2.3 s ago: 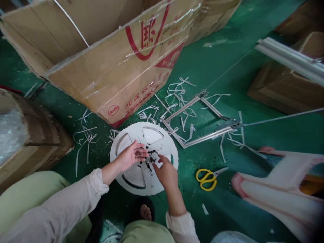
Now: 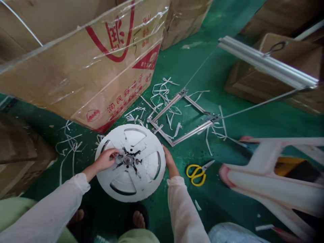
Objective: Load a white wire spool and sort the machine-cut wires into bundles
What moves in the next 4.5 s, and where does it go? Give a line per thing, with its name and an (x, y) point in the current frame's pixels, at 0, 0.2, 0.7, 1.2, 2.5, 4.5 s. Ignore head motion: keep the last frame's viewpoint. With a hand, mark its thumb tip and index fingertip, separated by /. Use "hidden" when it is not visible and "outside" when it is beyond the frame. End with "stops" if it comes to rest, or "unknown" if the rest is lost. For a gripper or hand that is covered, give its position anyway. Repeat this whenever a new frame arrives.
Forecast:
white wire spool: (130, 163) (130, 162) (109, 175) (71, 183) (51, 192) (161, 154)
aluminium spool stand: (223, 98) (223, 98) (223, 98) (223, 98) (184, 95) (175, 113)
left hand: (114, 160)/(120, 154) (112, 156)/(116, 150) (100, 159)/(97, 146) (39, 190)/(52, 171) (0, 204)/(7, 208) (143, 153)/(147, 145)
right hand: (161, 146)/(158, 146) (161, 144)/(155, 145) (143, 176)/(143, 168) (86, 169)/(92, 169) (216, 58)/(218, 74) (189, 190)/(191, 190)

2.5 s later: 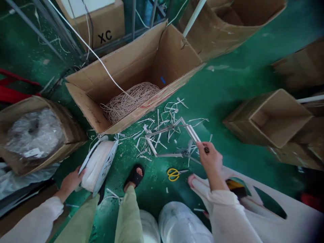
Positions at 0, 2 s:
white wire spool: (98, 166) (161, 170)
aluminium spool stand: (182, 138) (173, 148)
left hand: (85, 168)/(82, 169) (152, 169)/(153, 163)
right hand: (197, 142)/(199, 144) (165, 187)/(165, 187)

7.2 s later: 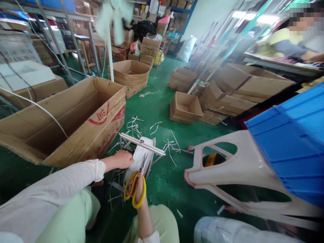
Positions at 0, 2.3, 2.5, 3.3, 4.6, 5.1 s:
yellow-handled scissors: (138, 184) (137, 183) (137, 183) (138, 179) (127, 209) (128, 207)

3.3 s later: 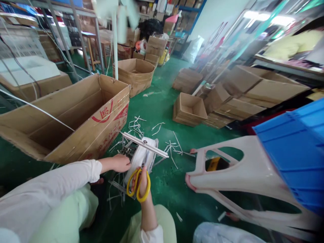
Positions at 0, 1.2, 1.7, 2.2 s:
yellow-handled scissors: (139, 181) (127, 210) (128, 208) (135, 185)
left hand: (130, 165)/(126, 167) (132, 160)/(128, 162) stops
right hand: (146, 166)/(136, 171) (127, 203)/(124, 199) (128, 199)/(125, 197) (139, 175)/(132, 176)

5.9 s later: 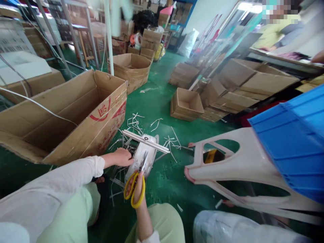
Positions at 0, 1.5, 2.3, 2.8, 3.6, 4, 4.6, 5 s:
yellow-handled scissors: (137, 183) (140, 183) (140, 181) (141, 181) (139, 196) (139, 182) (139, 184) (139, 185)
left hand: (135, 159)/(128, 161) (130, 169)/(126, 168) (135, 157)/(130, 160) (139, 160)/(140, 152) (141, 153)/(141, 154) (140, 157)/(139, 157) (139, 169)/(135, 168) (144, 157)/(141, 157)
right hand: (143, 172)/(131, 181) (145, 172)/(136, 173) (145, 170)/(135, 175) (146, 171)/(137, 176) (141, 186)/(135, 184) (143, 175)/(134, 175) unknown

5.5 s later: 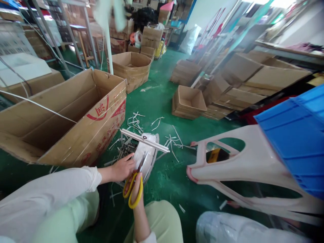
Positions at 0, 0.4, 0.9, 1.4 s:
white wire spool: (143, 157) (142, 159) (141, 162) (141, 164)
yellow-handled scissors: (135, 184) (129, 176) (160, 190) (158, 187)
right hand: (142, 172)/(131, 179) (126, 171)/(130, 165) (151, 183)/(159, 178) (146, 181)/(157, 176)

